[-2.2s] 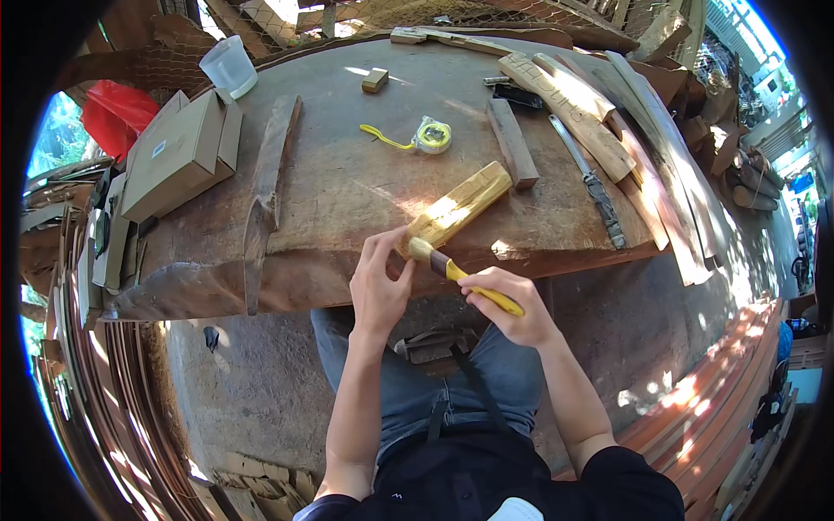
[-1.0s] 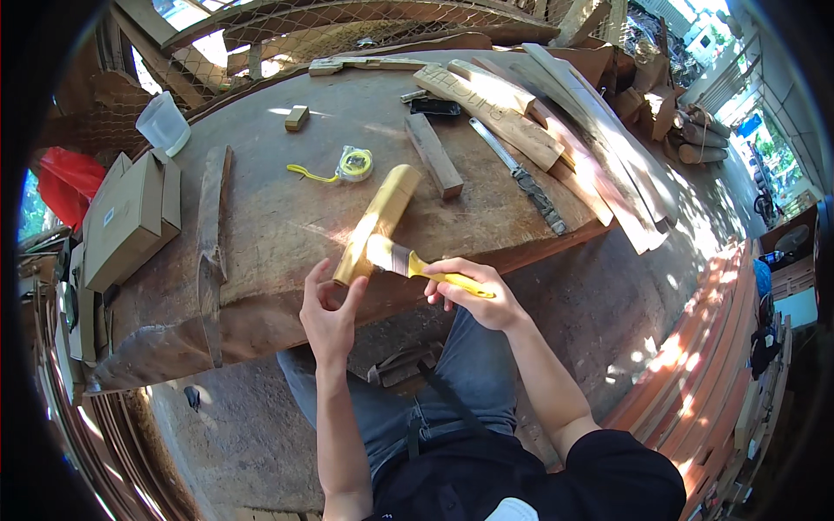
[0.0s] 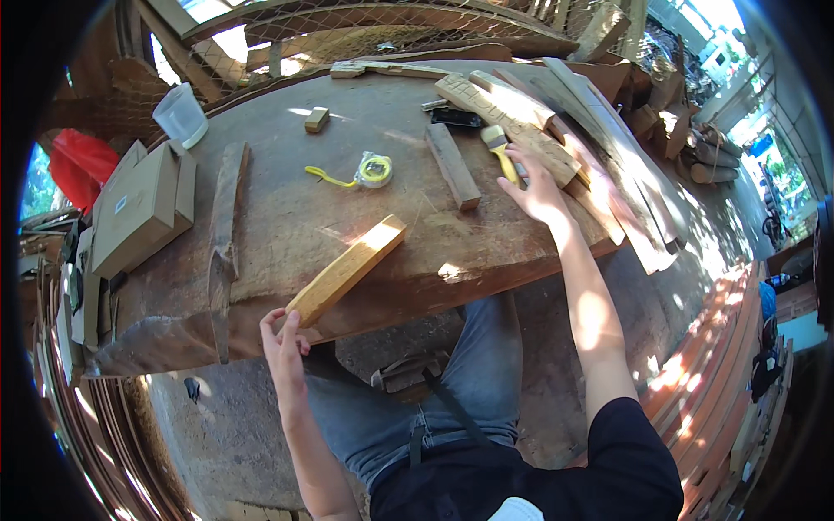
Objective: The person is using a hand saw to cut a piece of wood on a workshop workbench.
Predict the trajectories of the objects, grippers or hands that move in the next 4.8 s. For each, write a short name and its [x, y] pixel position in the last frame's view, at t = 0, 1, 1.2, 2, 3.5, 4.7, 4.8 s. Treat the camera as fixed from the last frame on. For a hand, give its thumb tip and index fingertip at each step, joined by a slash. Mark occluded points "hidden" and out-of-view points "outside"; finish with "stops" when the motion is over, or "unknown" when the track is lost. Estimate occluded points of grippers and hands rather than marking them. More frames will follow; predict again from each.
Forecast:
yellowish wooden block: [345, 272] [352, 238] [347, 240] [359, 235] [366, 240] [348, 233] [349, 234]
folding hand saw: [524, 172] [512, 212] [441, 242] [393, 240] [405, 255] [401, 244] [398, 239]
left hand: [290, 311]/[283, 311] [319, 275]/[296, 262] [323, 264]/[294, 240] [383, 226]/[358, 221] [389, 233]/[366, 224] [368, 230]/[348, 217] [368, 230]/[348, 217]
right hand: [501, 180]/[506, 155] [531, 237]/[536, 228] [468, 263]/[473, 251] [432, 269]/[441, 257] [445, 293]/[451, 281] [426, 281]/[431, 263] [422, 275]/[428, 260]

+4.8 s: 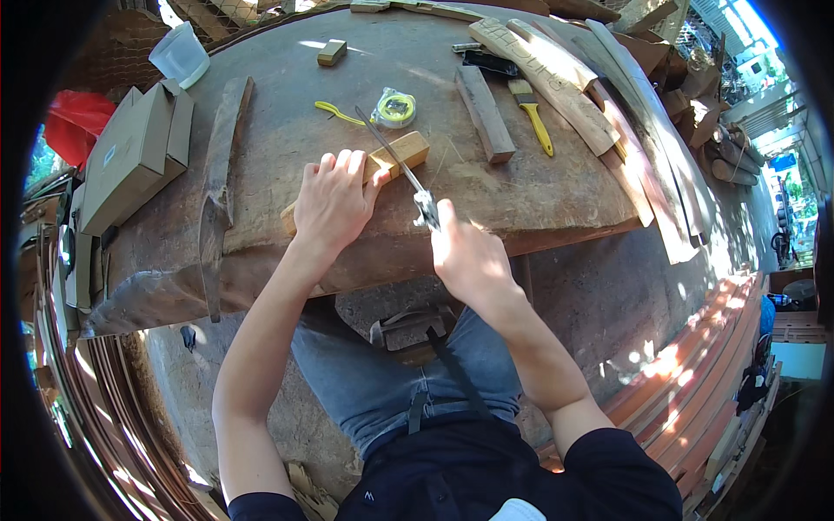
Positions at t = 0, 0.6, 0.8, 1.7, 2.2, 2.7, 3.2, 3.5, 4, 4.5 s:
yellowish wooden block: [357, 181] [355, 181] [357, 179] [331, 170] [329, 171] [330, 171] [328, 171] [329, 173] [331, 169] [336, 167]
folding hand saw: [421, 194] [405, 182] [431, 206] [423, 190] [398, 184] [397, 178] [389, 176] [393, 181] [393, 172] [400, 181]
left hand: [379, 178]/[357, 162] [380, 176]/[357, 161] [382, 175]/[359, 162] [352, 167]/[331, 154] [352, 161]/[331, 149] [354, 162]/[331, 148] [350, 162]/[330, 148] [351, 162]/[330, 148] [356, 162]/[333, 153] [363, 161]/[342, 151]
right hand: [438, 234]/[445, 216] [428, 221]/[433, 206] [446, 244]/[453, 231] [437, 224]/[448, 212] [417, 216]/[423, 200] [414, 216]/[419, 199] [410, 213]/[413, 192] [411, 217]/[415, 199] [409, 215]/[414, 195] [419, 222]/[424, 209]

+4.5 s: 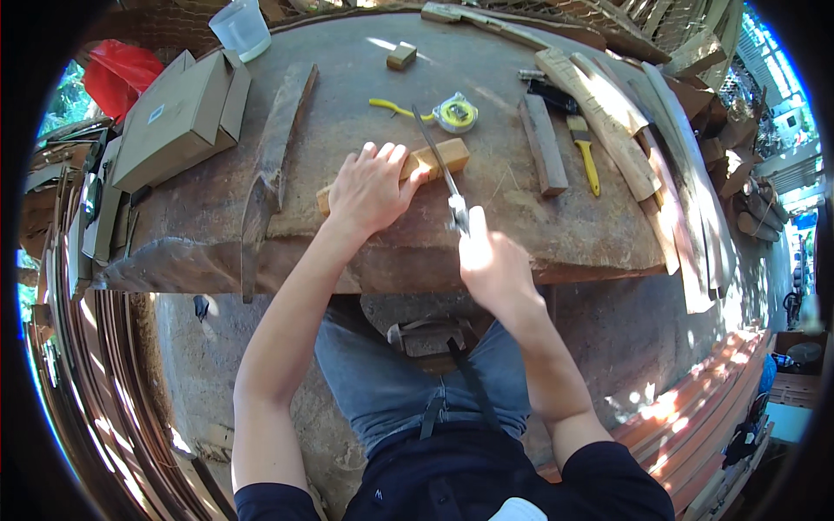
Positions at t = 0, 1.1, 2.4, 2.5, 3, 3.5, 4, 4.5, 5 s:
yellowish wooden block: [395, 175] [391, 190] [370, 196] [378, 194] [394, 175] [401, 189] stops
folding hand saw: [456, 199] [526, 271] [523, 278] [521, 276] [541, 272] [496, 252] [483, 229] [483, 200] [479, 186]
left hand: [423, 174]/[402, 160] [408, 200]/[389, 161] [370, 184]/[386, 145] [361, 177]/[390, 148] [496, 179]/[450, 145] [450, 197]/[441, 163] [444, 179]/[433, 149] stops
right hand: [469, 242]/[474, 230] [527, 304]/[536, 290] [526, 305]/[529, 307] [523, 304]/[526, 306] [536, 297]/[534, 299] [497, 283]/[506, 264] [490, 262]/[499, 244] [489, 241]/[501, 225] [484, 227]/[494, 216]

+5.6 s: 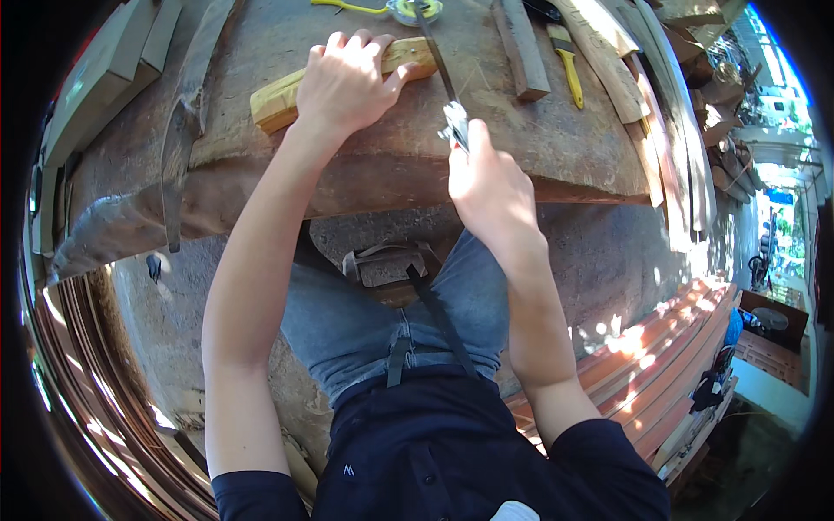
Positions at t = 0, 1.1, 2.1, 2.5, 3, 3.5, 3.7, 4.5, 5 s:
yellowish wooden block: [344, 82] [339, 94] [330, 101] [327, 103] [328, 100] [333, 102] [335, 102] stops
folding hand saw: [453, 108] [453, 113] [436, 92] [434, 91] [437, 101] [446, 112] [448, 108] [461, 133] [462, 138]
left hand: [403, 67]/[388, 38] [403, 76]/[383, 45] [396, 80]/[373, 59] [397, 81]/[372, 62] [394, 78]/[375, 54] stops
right hand: [459, 151]/[472, 142] [460, 157]/[472, 151] [444, 135]/[458, 131] [442, 127]/[456, 121] [448, 146]/[463, 134] [452, 153]/[461, 143] [456, 148]/[466, 137] [464, 171]/[474, 161] [463, 173]/[471, 160]

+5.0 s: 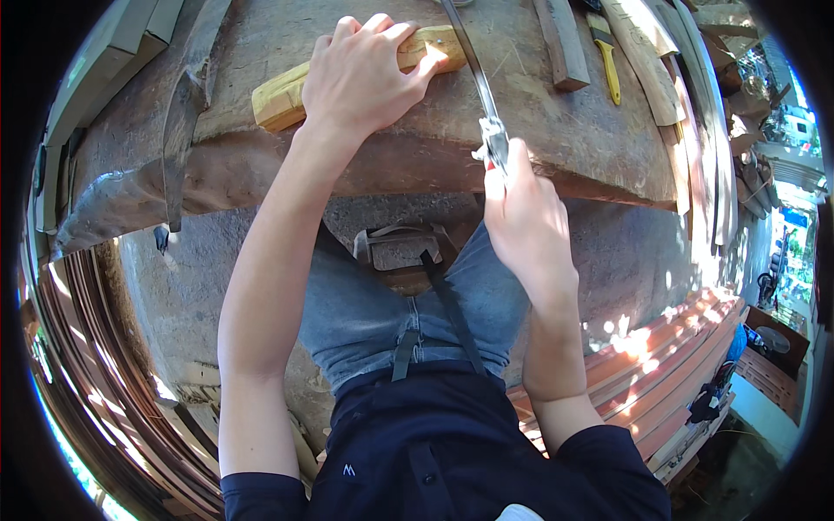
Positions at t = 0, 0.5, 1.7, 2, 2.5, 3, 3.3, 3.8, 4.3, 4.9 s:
folding hand saw: [493, 124] [493, 128] [469, 70] [492, 129] [495, 128] [492, 122] [472, 79] [470, 79] [469, 82] [497, 134]
right hand: [491, 162]/[500, 149] [493, 171]/[503, 155] [481, 126]/[490, 112] [489, 165]/[501, 157] [490, 164]/[500, 152] [489, 161]/[502, 151] [479, 133]/[492, 126] [479, 134]/[491, 123] [478, 135]/[489, 130] [496, 183]/[505, 170]

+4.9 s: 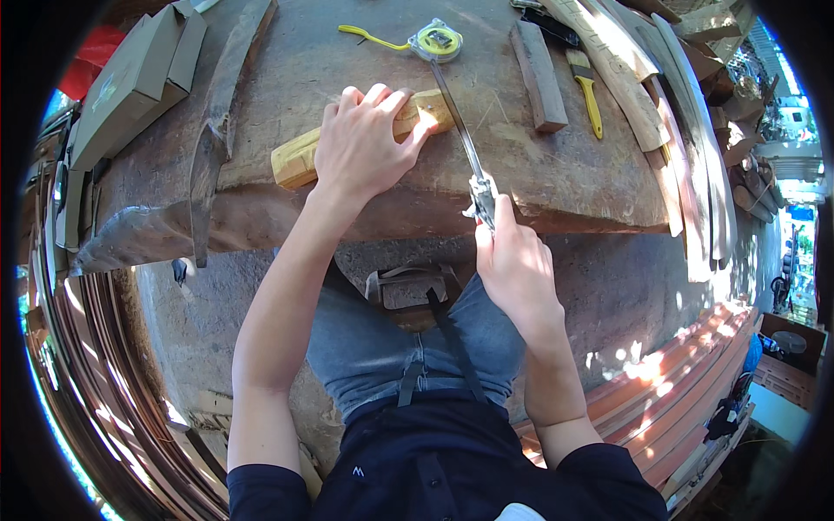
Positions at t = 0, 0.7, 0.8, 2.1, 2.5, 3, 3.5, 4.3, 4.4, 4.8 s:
yellowish wooden block: [364, 135] [354, 133] [355, 132] [362, 124] [357, 125] [359, 119] [356, 121] stops
folding hand saw: [481, 180] [445, 110] [448, 114] [463, 147] [475, 174] [478, 165] [471, 167] [471, 167] [478, 185] [461, 163]
left hand: [423, 124]/[402, 96] [423, 124]/[398, 92] [423, 122]/[397, 92] [419, 112]/[398, 83] [417, 109]/[396, 80] [415, 103]/[391, 75] [418, 107]/[395, 78] [416, 106]/[392, 78] [422, 107]/[399, 78] [414, 110]/[391, 80]
right hand: [481, 225]/[491, 212] [455, 158]/[467, 148] [456, 163]/[468, 153] [467, 189]/[478, 179] [476, 213]/[486, 208] [476, 203]/[485, 191] [475, 207]/[485, 198] [472, 205]/[483, 187] [480, 219]/[490, 206] [470, 208]/[481, 198]

